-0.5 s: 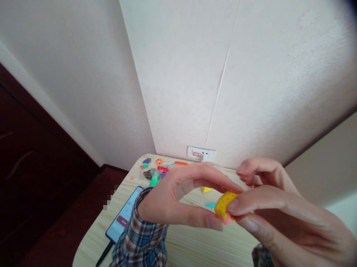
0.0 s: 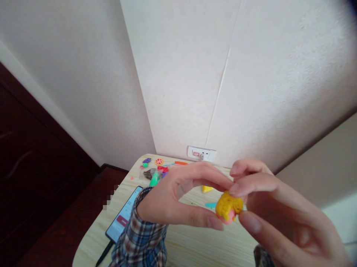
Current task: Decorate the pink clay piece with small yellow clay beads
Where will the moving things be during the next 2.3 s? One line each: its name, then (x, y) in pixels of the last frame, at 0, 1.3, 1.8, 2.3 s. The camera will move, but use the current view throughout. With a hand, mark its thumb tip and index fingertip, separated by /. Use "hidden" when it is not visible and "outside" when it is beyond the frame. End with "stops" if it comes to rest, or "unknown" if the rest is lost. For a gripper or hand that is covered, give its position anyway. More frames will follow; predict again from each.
pink clay piece with yellow beads: (229, 208) (230, 235) (231, 240) (232, 246)
left hand: (230, 256)/(245, 194) (226, 266)/(252, 229) unknown
right hand: (238, 210)/(230, 207) (233, 196)/(237, 205) (237, 197)/(243, 211) (265, 174)/(264, 188)

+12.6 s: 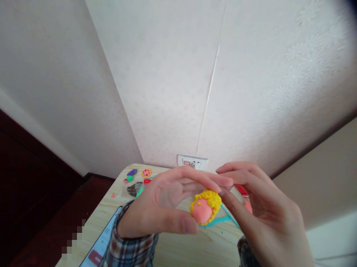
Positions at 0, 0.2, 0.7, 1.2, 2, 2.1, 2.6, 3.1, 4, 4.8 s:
pink clay piece with yellow beads: (205, 207) (203, 203) (207, 193) (206, 187) (201, 185) (202, 185) (205, 188) (207, 189) (217, 200) (230, 208)
small yellow clay bead: hidden hidden (261, 187) (251, 192) (251, 194) (251, 194) (241, 195) (232, 196) hidden hidden
left hand: (209, 242)/(224, 196) (204, 228)/(218, 189) (214, 218)/(216, 180) (213, 209)/(215, 177) (210, 205)/(210, 171) (212, 206)/(213, 173) (216, 212)/(221, 177) (212, 210)/(211, 174) (228, 225)/(232, 188) (240, 235)/(246, 197)
right hand: (217, 184)/(213, 190) (225, 181)/(218, 185) (251, 180)/(240, 199) (240, 187)/(241, 192) (239, 191)/(237, 201) (246, 191)/(239, 205) (233, 192)/(232, 195) (224, 196)/(224, 193) (219, 207)/(223, 208) (236, 204)/(240, 195)

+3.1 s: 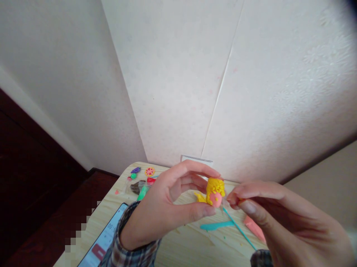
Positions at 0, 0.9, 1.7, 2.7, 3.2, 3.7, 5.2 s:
pink clay piece with yellow beads: (215, 192) (226, 205) (239, 214) (223, 204) (211, 216) (201, 214) (180, 197)
clear bag of yellow clay: (200, 197) (200, 197) (200, 197) (200, 197) (200, 197) (200, 197) (208, 202)
left hand: (219, 214)/(220, 178) (238, 231)/(242, 193) (250, 243)/(257, 204) (258, 236)/(251, 197) (229, 232)/(224, 210) (209, 221)/(207, 213) (182, 190)/(182, 197)
right hand: (232, 201)/(232, 197) (227, 212)/(232, 214) (247, 210)/(250, 201) (225, 206)/(237, 202) (240, 212)/(240, 221) (226, 211)/(230, 218) (200, 189)/(201, 183)

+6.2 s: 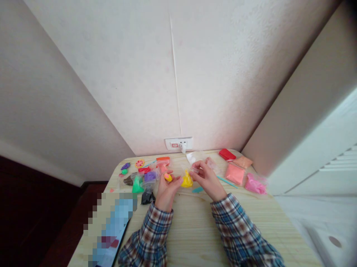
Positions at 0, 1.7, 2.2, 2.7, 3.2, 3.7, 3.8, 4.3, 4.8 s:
pink clay piece with yellow beads: (168, 177) (147, 153) (145, 159) (143, 159) (131, 156) (148, 165) (150, 166) (143, 169) (167, 172)
clear bag of yellow clay: (187, 179) (175, 166) (171, 172) (170, 171) (180, 157) (183, 173) (177, 172) (203, 158) (191, 170)
thin teal sculpting tool: (226, 181) hidden hidden hidden (220, 155) (207, 163) (208, 162) (244, 146) (235, 151)
left hand: (183, 178)/(172, 172) (171, 162)/(160, 157) (169, 172)/(160, 163) (167, 170)/(159, 165) (168, 161)/(148, 155) (177, 169)/(163, 170) (175, 170)/(163, 172) (194, 178)/(162, 168) (208, 182)/(183, 166)

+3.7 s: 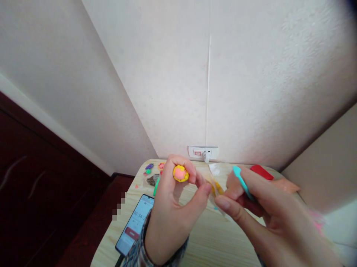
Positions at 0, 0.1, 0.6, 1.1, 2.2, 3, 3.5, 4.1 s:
pink clay piece with yellow beads: (180, 174) (181, 175) (177, 178) (198, 184) (186, 173) (201, 178) (189, 172) (187, 159)
clear bag of yellow clay: (216, 190) (210, 187) (242, 180) (228, 190) (210, 175) (216, 179) (209, 170) (210, 161)
thin teal sculpting tool: (243, 183) (245, 182) (299, 173) (288, 178) (241, 181) (232, 182) (221, 168) (238, 155)
left hand: (208, 182)/(195, 182) (205, 183)/(195, 184) (229, 197)/(196, 181) (243, 204)/(219, 184) (216, 178)/(200, 173) (220, 181)/(212, 181) (210, 173)/(202, 171) (211, 164)/(197, 160)
right hand: (212, 191)/(227, 212) (217, 188)/(231, 209) (251, 179)/(268, 204) (240, 187)/(257, 210) (250, 190)/(235, 179) (241, 185)/(232, 192) (227, 173)/(218, 175) (233, 164)/(226, 165)

